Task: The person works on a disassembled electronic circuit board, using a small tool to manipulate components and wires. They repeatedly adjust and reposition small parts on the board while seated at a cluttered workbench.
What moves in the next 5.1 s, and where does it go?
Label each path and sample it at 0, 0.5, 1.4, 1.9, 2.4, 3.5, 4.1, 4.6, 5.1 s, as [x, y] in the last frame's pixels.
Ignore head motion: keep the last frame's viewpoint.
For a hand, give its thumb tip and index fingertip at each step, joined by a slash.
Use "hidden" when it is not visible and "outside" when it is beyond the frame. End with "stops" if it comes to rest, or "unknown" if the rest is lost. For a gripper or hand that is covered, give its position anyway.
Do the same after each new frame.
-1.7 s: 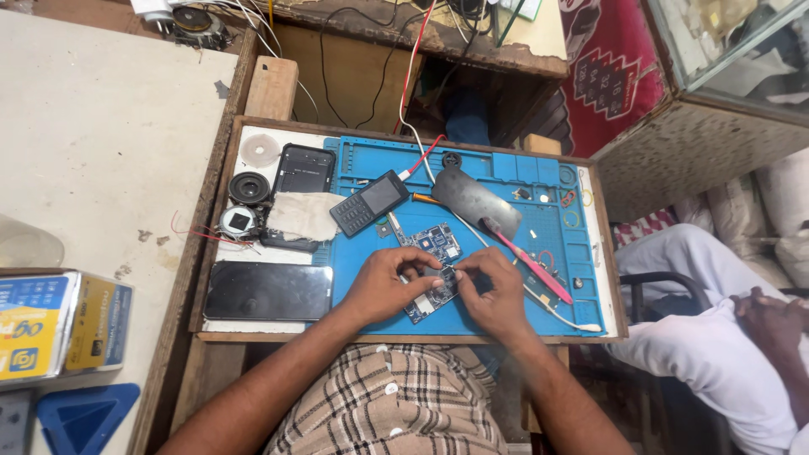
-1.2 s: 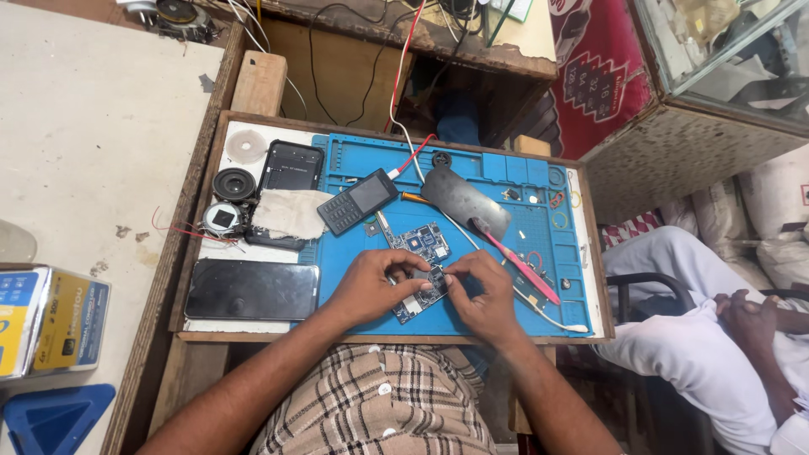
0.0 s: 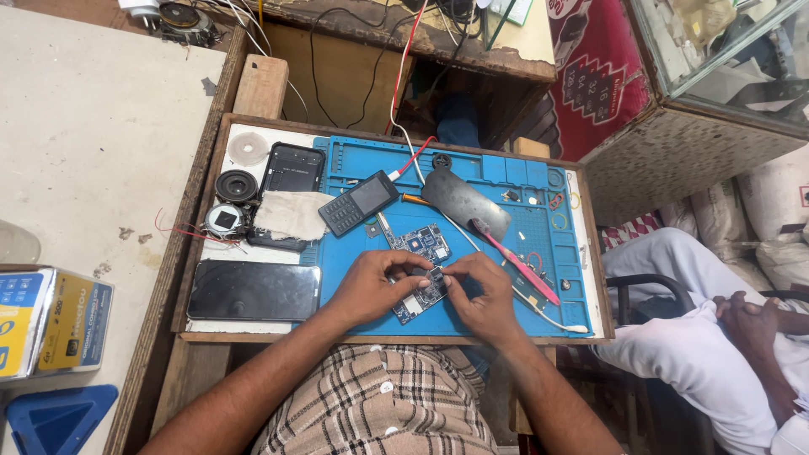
small black chip: [427, 273] [426, 273] [422, 270] [419, 271] [419, 273] [421, 271] [418, 269] [425, 285] [431, 294]
small thin metal blade: [440, 272] [439, 273] [440, 273] [442, 269] [446, 273] [447, 271] [445, 278] [444, 283] [437, 294]
right hand: [448, 279]/[446, 270] [447, 280]/[446, 271] [446, 282]/[447, 273] [451, 278]/[450, 270] [455, 282]/[452, 274] [453, 280]/[453, 270] [460, 282]/[464, 253] [450, 290]/[448, 281] [444, 299]/[443, 288]

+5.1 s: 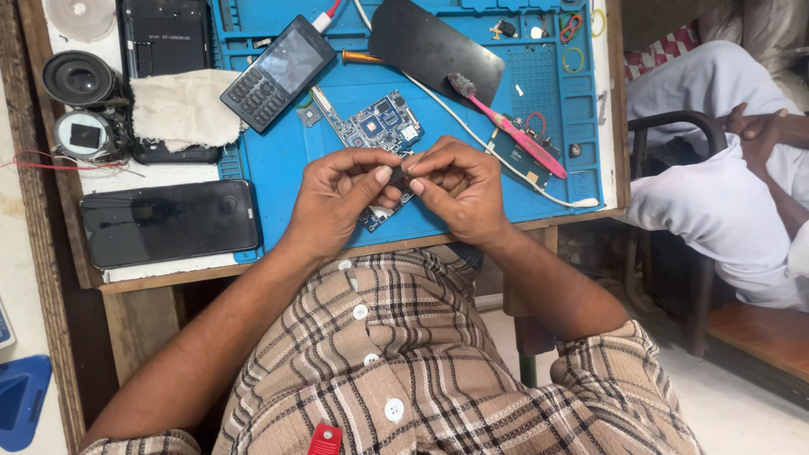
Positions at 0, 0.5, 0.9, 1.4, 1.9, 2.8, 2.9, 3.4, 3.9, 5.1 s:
small black chip: [398, 177] [401, 185] [401, 188] [401, 189] [402, 191] [401, 191] [398, 189] [396, 189] [398, 184] [365, 167]
small thin metal blade: [407, 177] [408, 183] [407, 185] [407, 188] [406, 191] [406, 191] [404, 190] [412, 179] [476, 136] hidden
left hand: [385, 172]/[395, 158] [388, 180]/[402, 173] [390, 182]/[403, 177] [390, 183]/[403, 178] [389, 184]/[402, 180] [388, 184]/[402, 179] [387, 181]/[400, 177] [386, 180]/[399, 178] [390, 182]/[402, 173] [369, 165]/[373, 146]
right hand: [417, 182]/[415, 169] [417, 182]/[418, 174] [419, 184]/[418, 176] [418, 184]/[416, 176] [421, 189]/[418, 181] [418, 188]/[416, 180] [417, 193]/[415, 185] [424, 179]/[424, 169] [480, 137]/[482, 126] [437, 171]/[446, 149]

